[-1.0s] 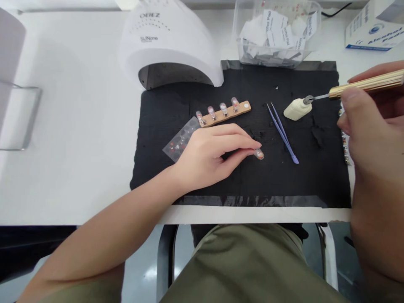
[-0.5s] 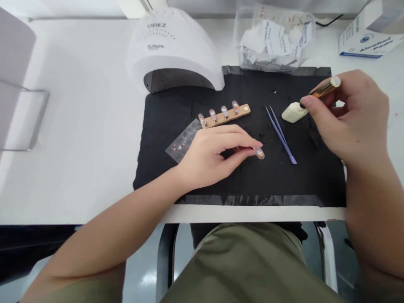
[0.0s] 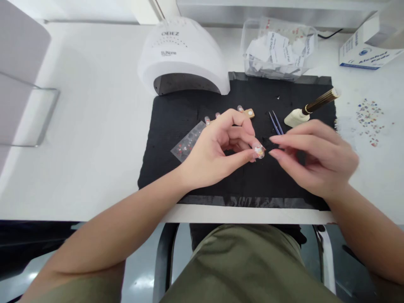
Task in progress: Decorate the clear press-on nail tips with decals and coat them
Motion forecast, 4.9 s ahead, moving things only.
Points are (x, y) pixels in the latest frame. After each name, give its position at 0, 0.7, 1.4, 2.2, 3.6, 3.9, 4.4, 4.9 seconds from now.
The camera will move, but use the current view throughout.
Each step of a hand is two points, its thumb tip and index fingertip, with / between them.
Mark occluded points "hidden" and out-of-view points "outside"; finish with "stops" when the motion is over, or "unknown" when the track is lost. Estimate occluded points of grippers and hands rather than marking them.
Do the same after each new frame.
wooden nail display stand: (246, 114) (246, 114) (246, 114) (234, 122) (250, 130) (251, 129) (258, 131) (261, 131)
decorated nail tip on metal peg: (259, 151) (256, 156) (277, 147) (284, 140) (289, 127) (293, 134) (298, 128) (301, 127)
clear nail tip with red decals: (241, 109) (241, 109) (241, 109) (251, 113) (276, 127) (276, 125) (278, 123) (282, 124)
metal nail holder peg: (241, 116) (241, 116) (241, 116) (248, 120) (268, 132) (269, 132) (273, 130) (275, 130)
left hand: (259, 153)/(250, 140) (260, 158)/(248, 140) (243, 136)/(219, 95) (219, 124)/(204, 91) (230, 142)/(211, 89) (230, 139)/(208, 86) (239, 139)/(225, 102) (240, 151)/(220, 110)
right hand: (273, 149)/(270, 143) (261, 162)/(254, 158) (275, 147)/(273, 143) (279, 143)/(280, 138) (277, 141)/(287, 129) (279, 141)/(286, 128) (287, 136)/(294, 129) (288, 134)/(296, 123)

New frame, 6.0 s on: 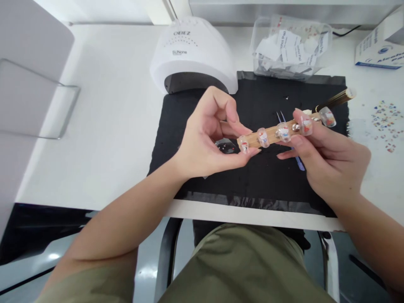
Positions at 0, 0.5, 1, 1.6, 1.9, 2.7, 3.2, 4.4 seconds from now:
wooden nail display stand: (278, 135) (270, 120) (251, 121) stops
decorated nail tip on metal peg: (327, 117) (310, 98) (278, 108) (271, 111) stops
clear nail tip with red decals: (306, 126) (263, 161) (263, 161) (263, 161) (263, 161) (263, 161) (263, 161) hidden
metal nail holder peg: (296, 128) (301, 132) (282, 140) (279, 147) (275, 149) (271, 150) (261, 140) (266, 154)
left hand: (259, 157)/(233, 126) (258, 150)/(223, 117) (247, 133)/(220, 110) (235, 133)/(234, 100) (268, 159)/(271, 145) (271, 160)/(274, 154) (262, 146)/(264, 141) (261, 160)/(267, 160)
right hand: (288, 140)/(299, 116) (290, 137)/(292, 123) (274, 146)/(276, 138) (274, 149)/(279, 143) (272, 153)/(274, 150) (273, 155)/(271, 151) (269, 164)/(255, 154) (278, 151)/(269, 146)

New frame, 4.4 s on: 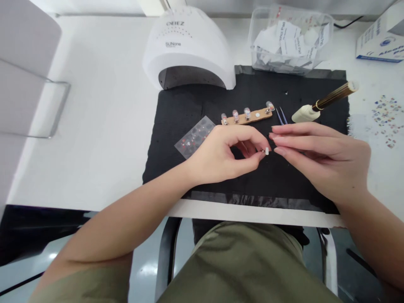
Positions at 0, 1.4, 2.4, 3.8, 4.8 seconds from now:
clear nail tip with red decals: hidden (270, 153) (279, 150) (270, 156) hidden
left hand: (260, 156)/(266, 157) (266, 157)/(271, 158) (268, 162)/(271, 158) (266, 164)/(272, 163) (270, 169)/(269, 167)
right hand: (277, 148)/(268, 142) (271, 164)/(282, 118) (275, 164)/(300, 110) (270, 168)/(283, 119) (267, 169)/(258, 149)

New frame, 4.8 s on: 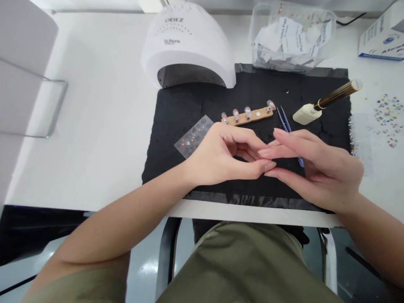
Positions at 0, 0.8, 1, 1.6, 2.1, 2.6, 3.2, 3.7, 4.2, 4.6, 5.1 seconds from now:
clear nail tip with red decals: hidden (269, 164) (268, 166) (272, 173) (273, 174) (273, 171) (273, 159) (270, 157) (270, 152) (269, 148) (271, 140)
metal nail holder peg: hidden (265, 153) (266, 156) (268, 164) (269, 166) (270, 163) (273, 149) (274, 151) (277, 148) (279, 146) (280, 140)
left hand: (272, 170)/(270, 167) (277, 173)/(244, 142) (281, 179)/(239, 151) (273, 179)/(236, 166) (275, 181)/(234, 174) (276, 182)/(234, 171) (271, 175)/(249, 156) (268, 170)/(258, 162) (271, 160)/(283, 162) (269, 152)/(266, 153) (282, 154)/(265, 144)
right hand: (268, 170)/(260, 150) (264, 176)/(267, 146) (265, 177)/(268, 146) (267, 187)/(272, 155) (268, 185)/(275, 160) (269, 186)/(271, 153) (268, 175)/(278, 134) (280, 154)/(285, 132) (273, 155)/(282, 139) (278, 151)/(282, 143) (281, 145)/(282, 141)

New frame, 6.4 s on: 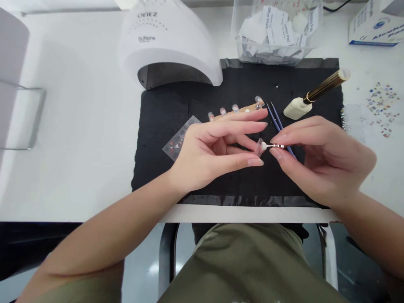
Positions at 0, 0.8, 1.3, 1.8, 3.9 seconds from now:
clear nail tip with red decals: (260, 147) (257, 146) (254, 146) (252, 150) (257, 154)
left hand: (264, 170)/(265, 133) (264, 161)/(277, 144) (256, 154)/(265, 144) (255, 156)/(257, 151) (257, 159)/(262, 151)
right hand: (273, 150)/(270, 150) (264, 151)/(261, 145) (265, 144)/(256, 148) (259, 149)/(251, 154) unknown

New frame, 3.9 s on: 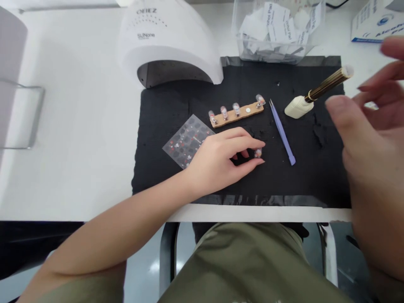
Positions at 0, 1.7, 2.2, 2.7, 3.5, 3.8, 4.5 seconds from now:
gold-handled gel brush cap: (329, 84) hidden hidden (315, 124) (294, 113) (285, 120) (293, 117)
clear nail tip with red decals: (258, 153) (258, 144) (258, 149) (251, 142) (256, 142) (259, 142) (268, 142)
left hand: (258, 158)/(263, 150) (258, 157)/(265, 139) (259, 158)/(264, 146) (264, 152)/(254, 141) (268, 151)/(257, 140) (265, 152)/(259, 141) (270, 142)/(271, 140)

